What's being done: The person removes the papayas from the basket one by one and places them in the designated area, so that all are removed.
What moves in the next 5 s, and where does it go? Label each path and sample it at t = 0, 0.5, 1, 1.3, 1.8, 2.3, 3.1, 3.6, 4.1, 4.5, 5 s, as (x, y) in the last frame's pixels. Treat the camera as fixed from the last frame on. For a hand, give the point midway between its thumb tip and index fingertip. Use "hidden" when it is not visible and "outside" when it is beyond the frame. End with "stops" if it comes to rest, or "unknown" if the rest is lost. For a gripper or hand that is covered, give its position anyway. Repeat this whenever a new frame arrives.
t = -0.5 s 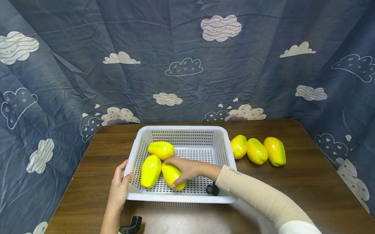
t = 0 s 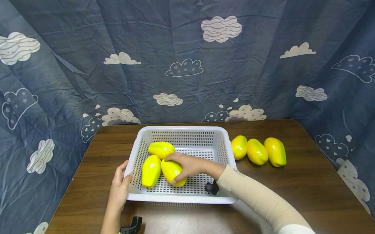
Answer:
yellow papaya: (173, 172) (172, 161) (174, 151) (177, 147) (186, 140) (202, 133) (235, 139) (246, 151) (246, 165) (245, 174) (244, 175)
right hand: (174, 170) (175, 158) (177, 149) (181, 144) (191, 138) (209, 131) (241, 135) (251, 147) (252, 160) (249, 168) (247, 170)

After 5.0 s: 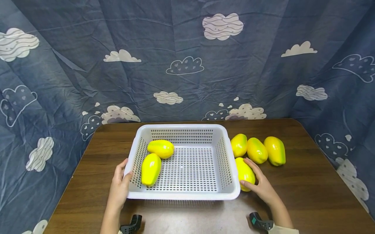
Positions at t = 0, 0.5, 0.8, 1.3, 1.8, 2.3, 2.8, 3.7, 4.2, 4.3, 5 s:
right hand: (247, 169) (250, 167) (252, 164) (253, 157) (250, 151) (238, 140) (218, 137) (187, 136) (176, 138) (174, 139) (169, 143)

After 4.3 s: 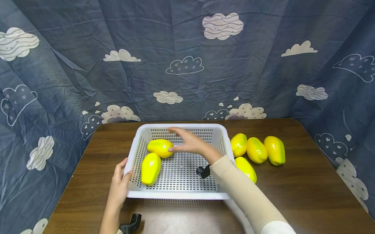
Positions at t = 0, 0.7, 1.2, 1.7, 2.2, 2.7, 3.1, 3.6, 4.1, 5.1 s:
yellow papaya: (161, 148) (161, 148) (160, 148) (161, 145) (162, 138) (163, 134) (168, 131) (175, 131) (186, 130) (217, 132)
right hand: (174, 139) (169, 143) (168, 146) (169, 142) (172, 136) (175, 133) (180, 131) (188, 131) (199, 131) (230, 133)

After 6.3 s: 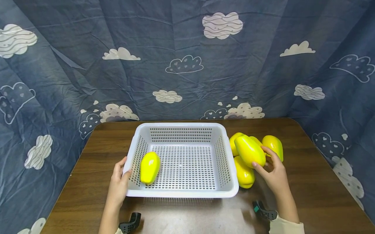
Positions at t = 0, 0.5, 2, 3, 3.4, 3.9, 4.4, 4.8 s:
yellow papaya: (250, 151) (259, 160) (252, 176) stops
right hand: (262, 154) (270, 163) (266, 175) (263, 163) (258, 155) (245, 144) (223, 137) (202, 135)

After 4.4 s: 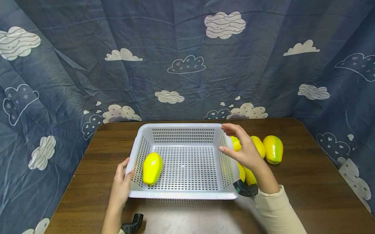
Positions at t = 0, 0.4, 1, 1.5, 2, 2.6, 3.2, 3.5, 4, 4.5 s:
yellow papaya: (153, 169) (153, 169) (153, 169) (153, 169) (153, 169) (153, 169) (153, 170) (153, 168) (153, 160) (156, 149)
right hand: (227, 137) (205, 135) (187, 140) (175, 148) (166, 155) (159, 160) (157, 164) (158, 163) (160, 154) (164, 144)

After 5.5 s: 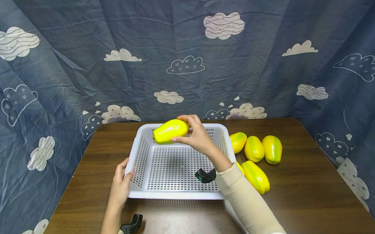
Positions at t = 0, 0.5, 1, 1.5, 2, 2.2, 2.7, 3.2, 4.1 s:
yellow papaya: (171, 131) (185, 125) (208, 124) (233, 133) (253, 142) (257, 146) (267, 159) (276, 170) hidden
right hand: (181, 128) (195, 123) (218, 123) (243, 132) (263, 141) (267, 145) (276, 159) (285, 171) unknown

